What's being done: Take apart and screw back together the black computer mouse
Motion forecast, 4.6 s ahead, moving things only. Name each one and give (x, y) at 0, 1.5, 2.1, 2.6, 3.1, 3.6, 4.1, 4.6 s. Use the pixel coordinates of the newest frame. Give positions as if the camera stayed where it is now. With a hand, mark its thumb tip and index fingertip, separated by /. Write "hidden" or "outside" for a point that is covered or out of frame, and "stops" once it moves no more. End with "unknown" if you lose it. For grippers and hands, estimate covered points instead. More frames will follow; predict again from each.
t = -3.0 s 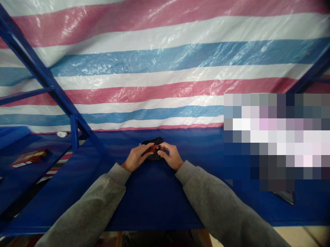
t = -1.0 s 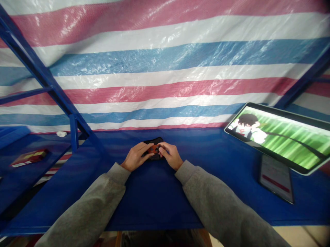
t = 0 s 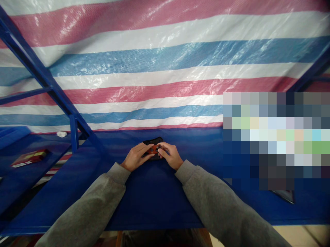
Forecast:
black mouse top shell: (153, 141) (153, 141) (153, 141) (153, 144) (154, 144) (154, 145) (153, 151) (153, 153)
left hand: (152, 155)/(155, 145) (155, 160)/(156, 144) (150, 149)/(149, 146) (147, 146)/(148, 145) (146, 145)/(149, 144) (148, 149)/(150, 138) (152, 157)/(153, 144) (153, 162)/(154, 143)
right hand: (158, 150)/(156, 148) (159, 154)/(158, 151) (159, 155)/(158, 152) (158, 156)/(158, 151) (161, 146)/(160, 137) (160, 145)/(161, 139) (154, 158)/(153, 143) (154, 159)/(153, 146)

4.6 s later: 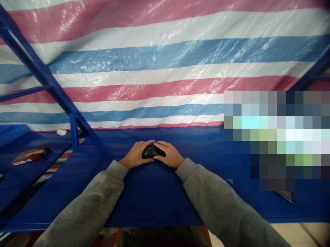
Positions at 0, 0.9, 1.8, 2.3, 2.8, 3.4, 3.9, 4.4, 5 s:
black mouse base: (153, 157) (153, 157) (153, 157) (153, 157) (153, 157) (153, 157) (154, 155) (153, 147) (153, 151)
left hand: (153, 160)/(154, 141) (153, 160)/(154, 143) (153, 160)/(154, 143) (152, 160)/(153, 143) (153, 160)/(153, 144) (152, 159)/(153, 146) (151, 156)/(153, 144) (150, 152)/(151, 145) (147, 145)/(148, 144)

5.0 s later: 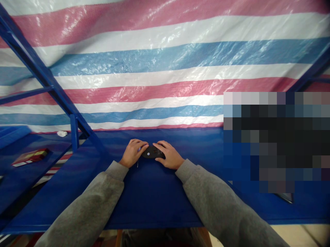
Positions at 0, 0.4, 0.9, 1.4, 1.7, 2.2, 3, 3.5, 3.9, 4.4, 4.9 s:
small red and blue screwdriver: (138, 164) (138, 153) (135, 145) (133, 142) (136, 141) (141, 143) stops
left hand: (147, 146)/(148, 145) (143, 145)/(140, 141) (134, 137)/(134, 134) (130, 135)/(128, 130) (132, 136)/(128, 130) (137, 138)/(133, 132) (135, 138)/(129, 133) (137, 139)/(131, 133) stops
right hand: (156, 160)/(152, 144) (156, 159)/(153, 144) (156, 159)/(154, 144) (156, 158)/(154, 144) (152, 158)/(152, 145) (151, 156)/(152, 156) (156, 151)/(152, 151) stops

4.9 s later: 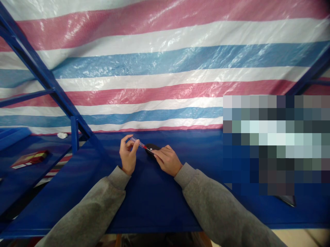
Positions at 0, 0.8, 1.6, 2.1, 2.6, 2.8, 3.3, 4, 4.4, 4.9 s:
small red and blue screwdriver: (142, 145) (142, 145) (143, 145) (142, 145) (143, 145) (143, 145) (143, 145) (143, 145) (139, 142) (144, 130)
left hand: (139, 141)/(132, 135) (140, 142)/(133, 136) (138, 141)/(132, 135) (139, 142)/(131, 136) (139, 142)/(131, 136) (139, 142)/(132, 136) (139, 142)/(132, 136) (139, 142)/(132, 136) (135, 139)/(128, 134) (142, 126)/(139, 119)
right hand: (156, 155)/(151, 152) (155, 156)/(151, 151) (155, 155)/(155, 156) (155, 154)/(156, 156) (155, 154)/(156, 156) (155, 154)/(156, 156) (155, 154)/(156, 157) (153, 156)/(155, 155) (155, 156)/(156, 144) (158, 159)/(156, 146)

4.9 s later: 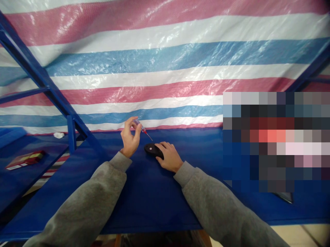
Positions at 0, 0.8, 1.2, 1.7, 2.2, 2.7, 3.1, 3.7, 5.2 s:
small red and blue screwdriver: (143, 129) (142, 133) (144, 133) (144, 134) (144, 135) (142, 137) (141, 138) stops
left hand: (140, 125)/(137, 118) (143, 132)/(143, 125) (146, 135)/(147, 128) (146, 135)/(147, 129) (144, 133)/(145, 127) (140, 130)/(144, 132) (137, 129)/(144, 135) (136, 129)/(143, 134) (139, 131)/(140, 133)

